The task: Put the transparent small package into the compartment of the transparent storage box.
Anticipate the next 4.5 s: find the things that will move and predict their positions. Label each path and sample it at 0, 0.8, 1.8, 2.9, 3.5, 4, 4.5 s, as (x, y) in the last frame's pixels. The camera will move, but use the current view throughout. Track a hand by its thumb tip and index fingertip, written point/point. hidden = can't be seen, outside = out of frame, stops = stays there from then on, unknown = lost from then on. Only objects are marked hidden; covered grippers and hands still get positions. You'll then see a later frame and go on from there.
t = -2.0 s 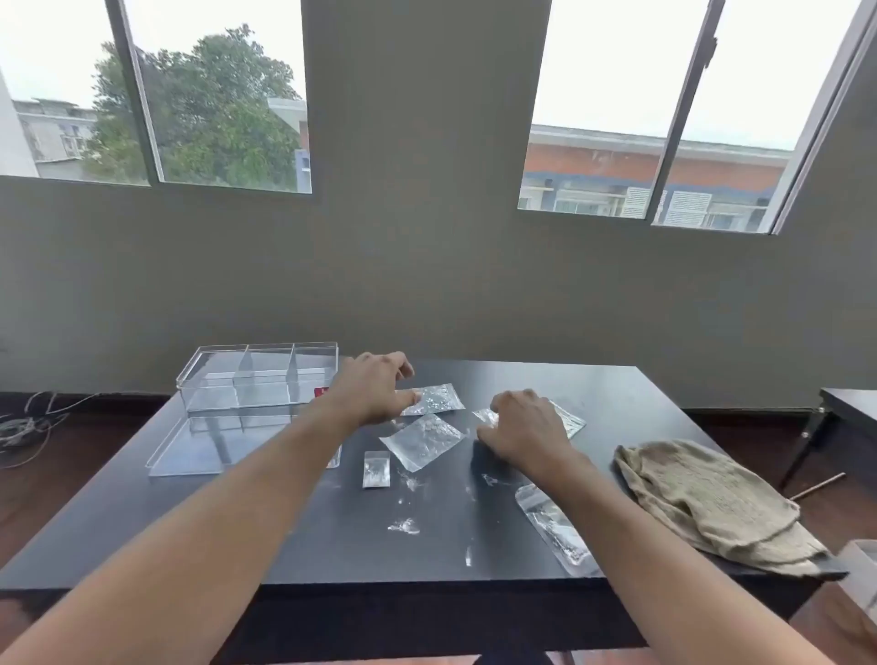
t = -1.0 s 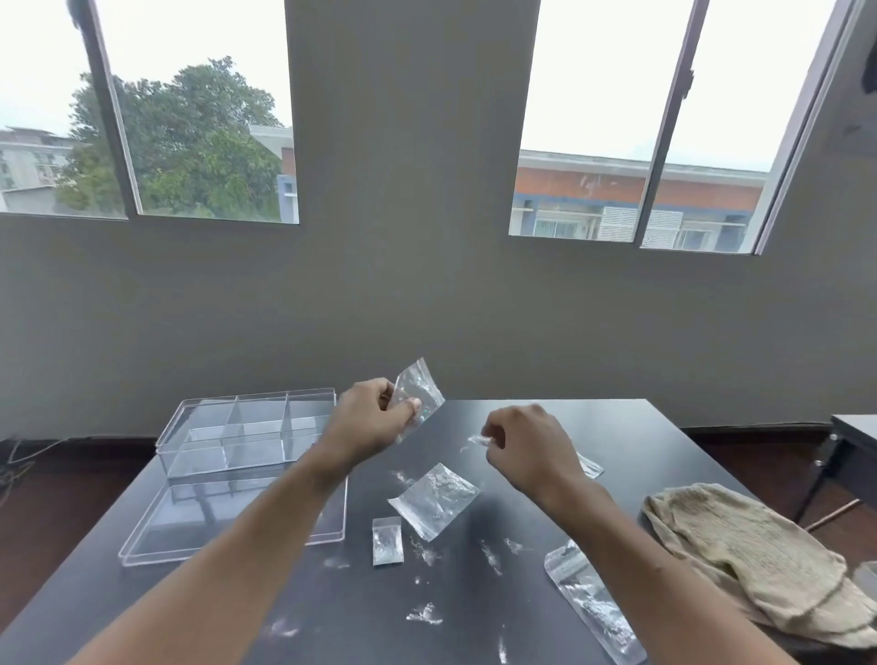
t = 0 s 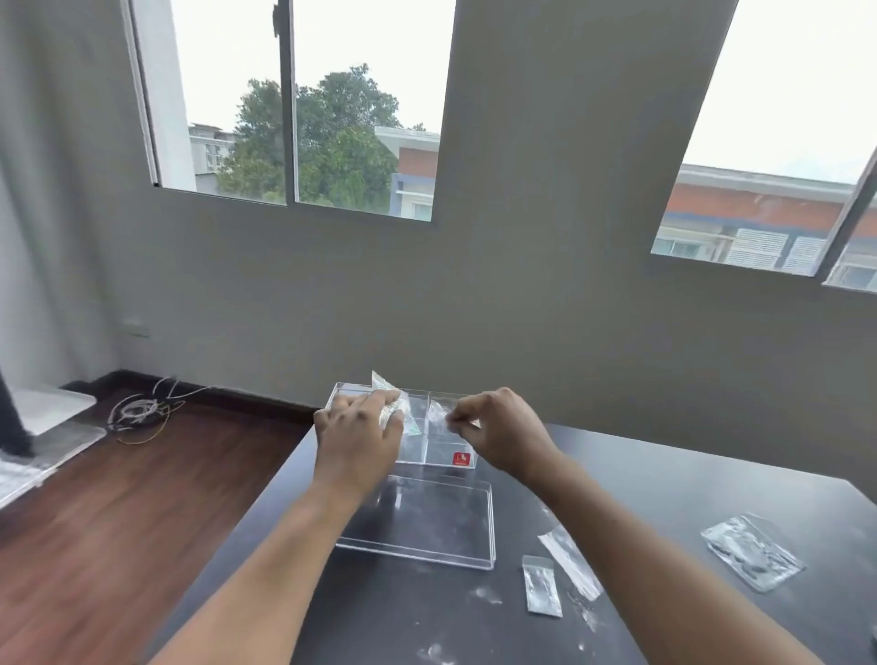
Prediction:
clear zip bag of small parts: (395, 404) hidden hidden (404, 445) stops
small clear packet: (440, 414) (445, 427) hidden (457, 439) (457, 439) (457, 439) hidden
tiny rectangular zip bag: (541, 587) (541, 587) (541, 587) (537, 584) (433, 418) hidden hidden
flat square clear bag: (571, 562) (571, 562) (571, 562) (563, 540) (557, 469) (461, 404) (450, 431)
left hand: (398, 409)/(398, 394) (417, 419)/(401, 424) (468, 457)/(459, 447) (541, 561)/(530, 551) (423, 404)/(419, 406) (404, 396)/(399, 390) (417, 426)/(391, 428)
right hand: (453, 422)/(448, 422) (458, 431)/(447, 440) (505, 449)/(493, 437) (577, 583)/(573, 568) (576, 476)/(560, 463) (479, 386)/(464, 375) (451, 432)/(443, 419)

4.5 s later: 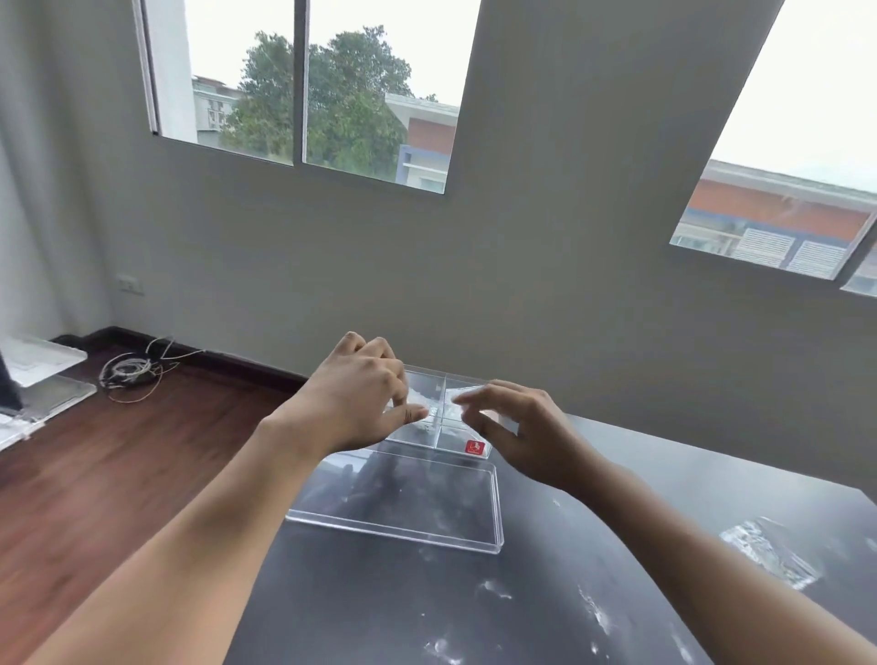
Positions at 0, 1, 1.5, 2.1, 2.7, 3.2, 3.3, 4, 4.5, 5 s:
flat square clear bag: (463, 414) (463, 418) (477, 429) (477, 429) (477, 429) (477, 429) (477, 429) hidden hidden hidden
crinkled clear zip pouch: (770, 553) (770, 553) (770, 553) (770, 553) (780, 562) (798, 536) (791, 507) (531, 406) (437, 388) (433, 373)
long clear zip pouch: outside outside outside outside outside outside (817, 637) (428, 409) (372, 378) (372, 393)
left hand: (430, 407)/(401, 407) (445, 444)/(419, 427) (471, 443)/(448, 406) outside/(716, 616) outside/(777, 658) (806, 624)/(782, 624) (762, 572)/(738, 570) (414, 387)/(401, 369) (374, 344)/(378, 339) (384, 377)/(366, 382)
right hand: (467, 415)/(458, 401) (460, 440)/(461, 429) (532, 447)/(513, 418) (751, 561)/(755, 522) (794, 602)/(767, 572) (826, 544)/(831, 576) (824, 520)/(816, 541) (549, 410)/(548, 430) (463, 397)/(466, 403) (452, 385)/(456, 394)

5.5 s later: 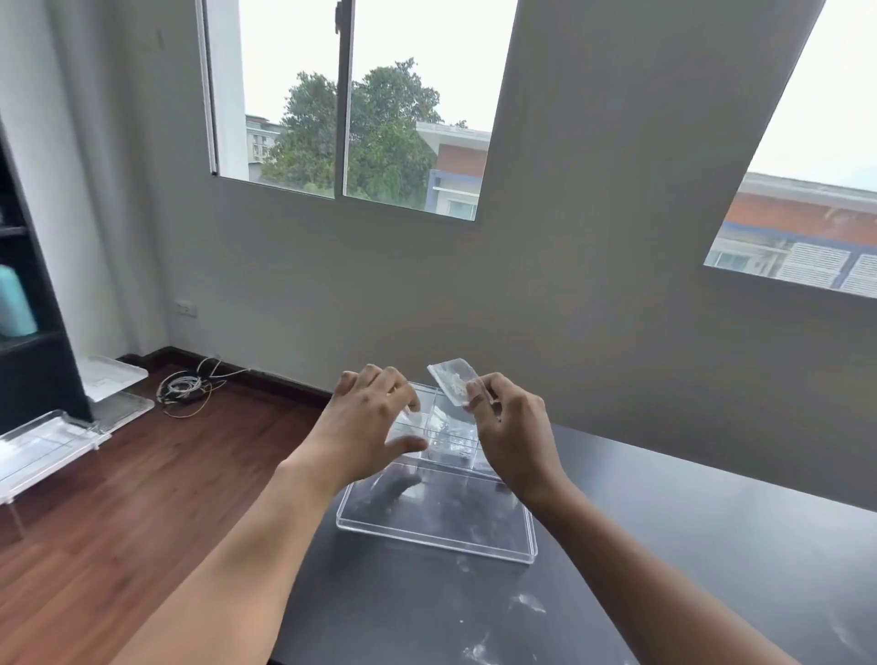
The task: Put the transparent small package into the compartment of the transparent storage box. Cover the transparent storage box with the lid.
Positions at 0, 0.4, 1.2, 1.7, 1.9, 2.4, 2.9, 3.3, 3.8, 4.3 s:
crinkled clear zip pouch: (456, 381) (436, 386) (402, 426) (397, 437) (397, 437) hidden hidden hidden hidden hidden
transparent box lid: (437, 509) (437, 509) (437, 509) (430, 513) (425, 509) (442, 423) (456, 395) (457, 388) (453, 409) (455, 407)
left hand: (430, 441)/(418, 409) (422, 438)/(409, 428) (405, 507)/(392, 493) (389, 526)/(378, 526) (387, 510)/(378, 514) (383, 430)/(370, 397) (399, 352)/(388, 339) (400, 381)/(391, 355) (390, 395)/(386, 395) (391, 381)/(389, 373)
right hand: (476, 382)/(476, 405) (458, 387)/(456, 403) (380, 433)/(400, 431) (440, 495)/(437, 479) (459, 549)/(459, 519) (499, 427)/(498, 421) (502, 473)/(489, 357) (499, 452)/(497, 352) (490, 453)/(482, 382) (487, 451)/(485, 392)

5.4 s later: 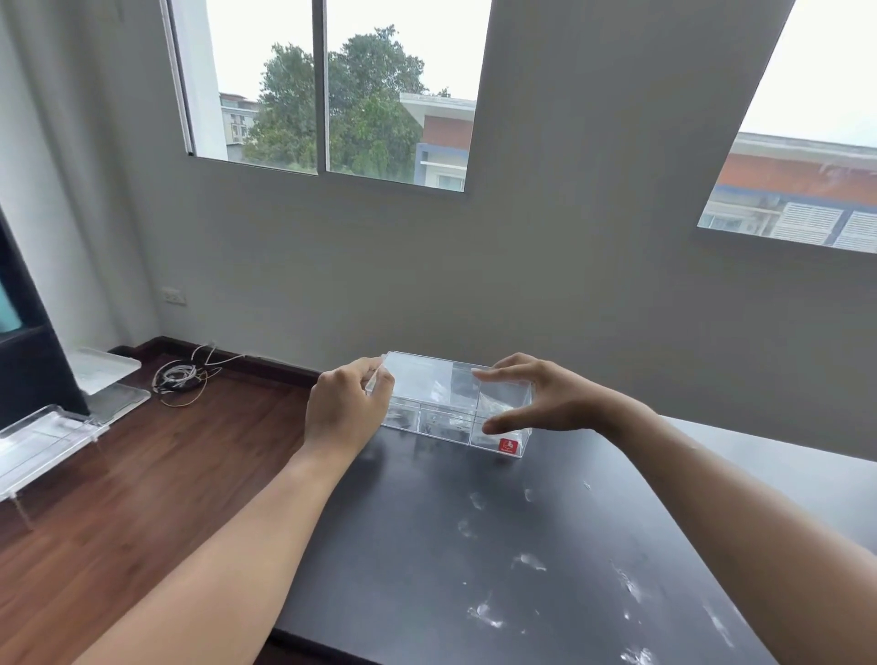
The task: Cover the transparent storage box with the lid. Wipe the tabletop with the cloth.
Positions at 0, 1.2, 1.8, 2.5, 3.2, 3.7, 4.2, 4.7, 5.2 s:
transparent box lid: (449, 385) (446, 378) (440, 374) stops
beige cloth: hidden hidden outside outside outside outside (821, 578) (712, 494) (689, 560)
left hand: (382, 370)/(386, 376) (387, 374)/(388, 359) (387, 374)/(387, 362) (666, 459)/(652, 420) outside outside (600, 507)/(594, 500) (525, 492)/(534, 483) (513, 489)/(523, 476)
right hand: (487, 428)/(474, 376) (478, 415)/(473, 370) (478, 411)/(487, 390) (753, 483)/(739, 464) outside outside (813, 603)/(776, 545) (680, 503)/(668, 465) (700, 604)/(661, 532)

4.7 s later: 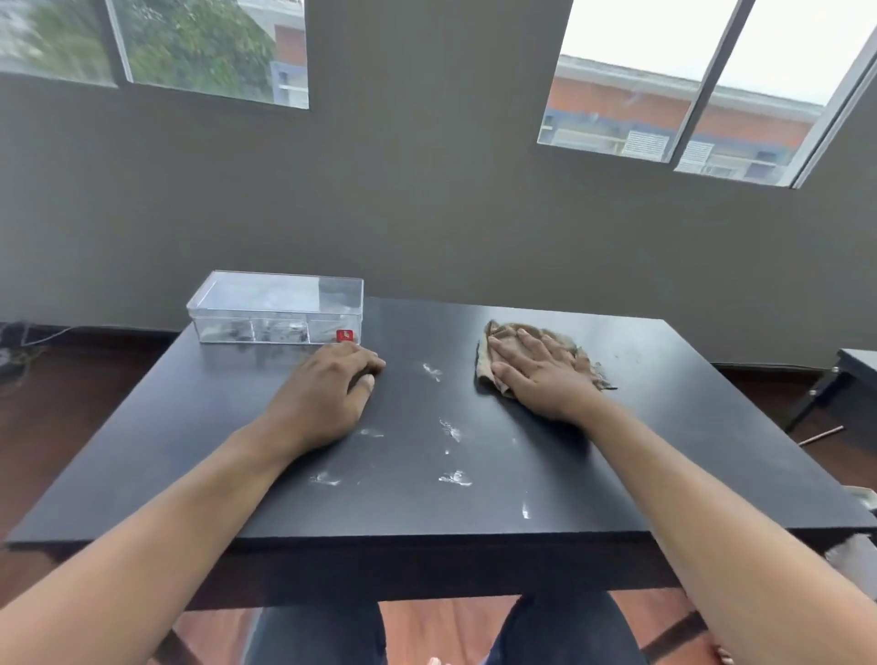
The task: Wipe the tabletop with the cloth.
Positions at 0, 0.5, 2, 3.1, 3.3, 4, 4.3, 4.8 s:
beige cloth: (534, 361) (511, 410) (529, 380) (507, 469) (481, 393) (425, 424) (432, 397) (458, 419)
left hand: (366, 379)/(379, 373) (354, 379)/(368, 369) (360, 383)/(372, 371) (343, 410)/(358, 398) (336, 411)/(351, 396) (297, 408)/(317, 389) (278, 418)/(303, 396) (249, 419)/(277, 398)
right hand: (497, 365)/(492, 340) (494, 426)/(475, 385) (490, 386)/(494, 351) (462, 499)/(443, 447) (441, 402)/(431, 368) (373, 450)/(368, 394) (366, 414)/(367, 368) (396, 452)/(416, 376)

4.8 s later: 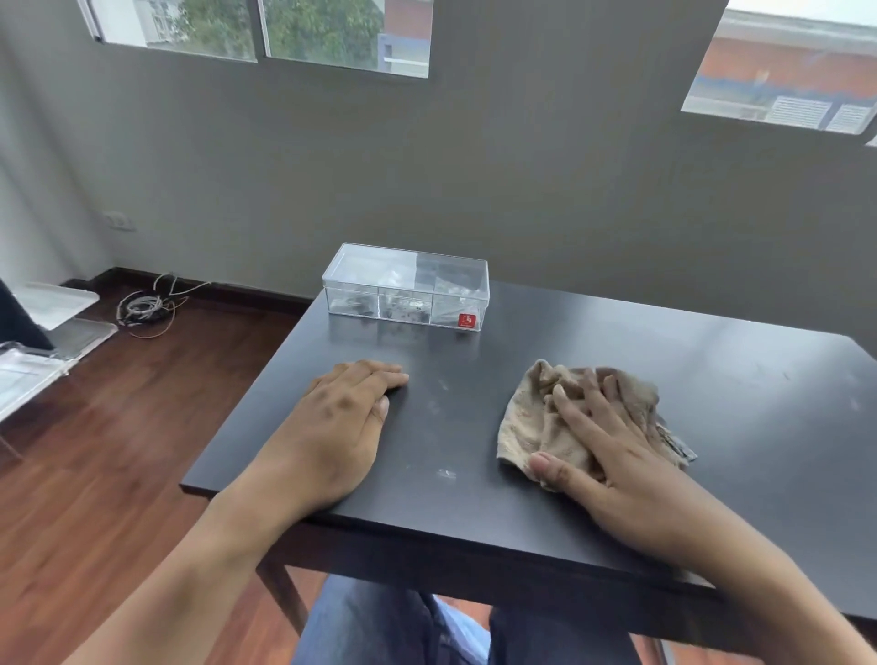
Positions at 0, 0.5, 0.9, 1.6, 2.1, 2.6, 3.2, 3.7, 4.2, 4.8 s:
beige cloth: (582, 425) (457, 422) (499, 443) (780, 481) outside (871, 520) (789, 379) (767, 435) (691, 401) (600, 394)
left hand: (380, 400)/(403, 380) (367, 395)/(391, 376) (385, 405)/(406, 384) (532, 432)/(546, 410) (655, 446)/(661, 434) (684, 420)/(683, 409) (664, 406)/(657, 387) (654, 401)/(647, 381) (557, 394)/(556, 387) (479, 374)/(478, 374)
right hand: (536, 461)/(552, 376) (419, 451)/(430, 381) (465, 475)/(455, 407) (746, 483)/(716, 425) outside/(852, 498) (796, 523)/(798, 455) (737, 368)/(748, 343) (701, 431)/(716, 387) (633, 402)/(638, 360) (551, 401)/(545, 361)

